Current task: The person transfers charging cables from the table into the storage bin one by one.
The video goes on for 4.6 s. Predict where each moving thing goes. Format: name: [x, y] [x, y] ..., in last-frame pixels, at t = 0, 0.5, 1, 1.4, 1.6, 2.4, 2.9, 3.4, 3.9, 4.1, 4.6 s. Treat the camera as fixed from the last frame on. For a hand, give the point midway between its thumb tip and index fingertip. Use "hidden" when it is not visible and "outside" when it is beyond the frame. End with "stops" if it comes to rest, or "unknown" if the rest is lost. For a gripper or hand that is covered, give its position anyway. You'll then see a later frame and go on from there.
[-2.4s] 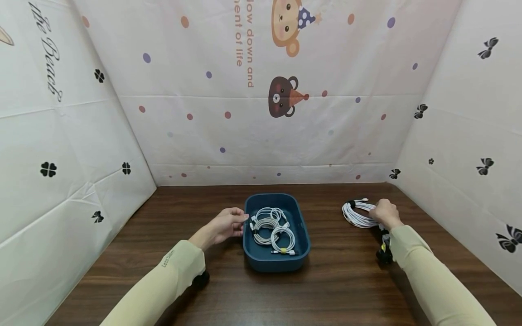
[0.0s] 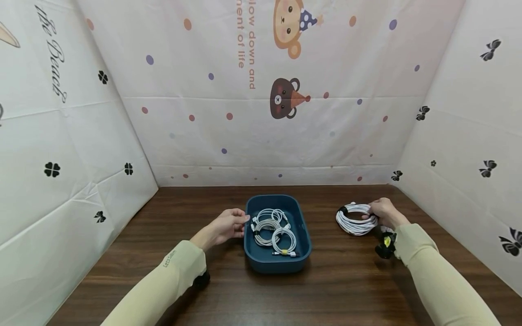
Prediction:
large white cable coil with two black straps: [356, 219] [354, 220] [351, 219] [348, 218] [347, 217] [344, 215] [342, 214] [340, 213] [338, 211] stops
right hand: [372, 213] [369, 211] [364, 208] [361, 207] [360, 206] [357, 203] [354, 203] [353, 201] [351, 199] stops

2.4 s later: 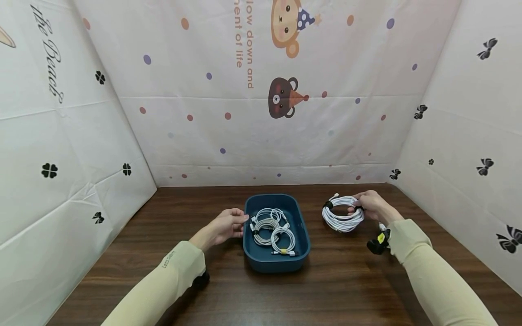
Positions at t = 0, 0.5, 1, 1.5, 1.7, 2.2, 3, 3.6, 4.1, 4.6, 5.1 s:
large white cable coil with two black straps: [343, 214] [341, 213] [339, 212] [337, 210] [336, 210] [333, 209] [331, 207] [328, 207] [324, 206] stops
right hand: [355, 202] [353, 202] [352, 200] [349, 198] [349, 198] [346, 197] [342, 195] [339, 194] [336, 193] stops

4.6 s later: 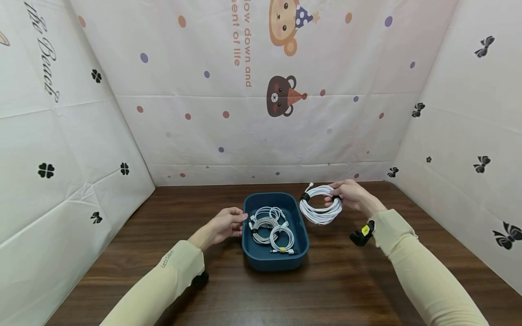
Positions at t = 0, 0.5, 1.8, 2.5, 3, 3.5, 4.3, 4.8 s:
large white cable coil with two black straps: [321, 205] [321, 204] [312, 200] [301, 200] [294, 200] [287, 201] [279, 206] [276, 208]
right hand: [332, 191] [331, 190] [322, 186] [311, 185] [303, 185] [296, 186] [287, 190] [283, 193]

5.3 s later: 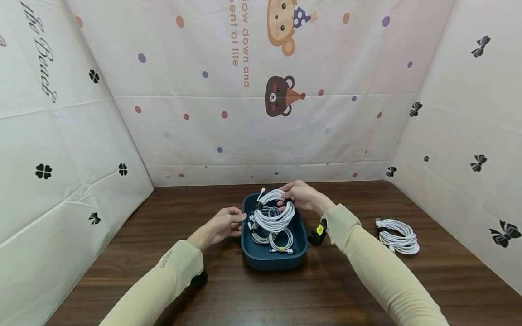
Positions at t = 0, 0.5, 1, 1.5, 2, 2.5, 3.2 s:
right hand: [280, 195] [279, 196] [279, 197] [290, 186] [306, 181] [323, 180] [351, 181]

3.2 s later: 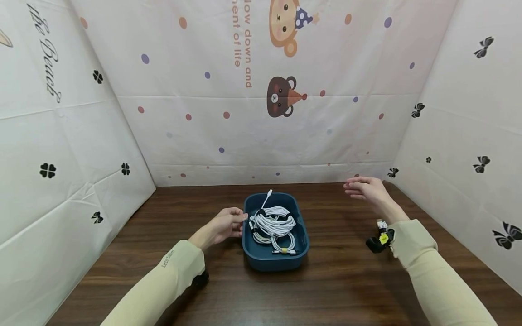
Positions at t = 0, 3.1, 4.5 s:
white cable coil with one black strap: hidden [399, 237] [374, 227]
right hand: [352, 182] [406, 229] [383, 222]

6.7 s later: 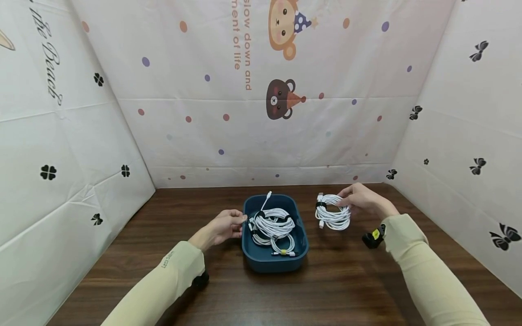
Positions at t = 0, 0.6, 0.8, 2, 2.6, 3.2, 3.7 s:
white cable coil with one black strap: [334, 212] [325, 210] [322, 211] [303, 212] [290, 216] [281, 223] [275, 230]
right hand: [340, 205] [330, 203] [327, 204] [307, 204] [293, 206] [285, 212] [277, 216]

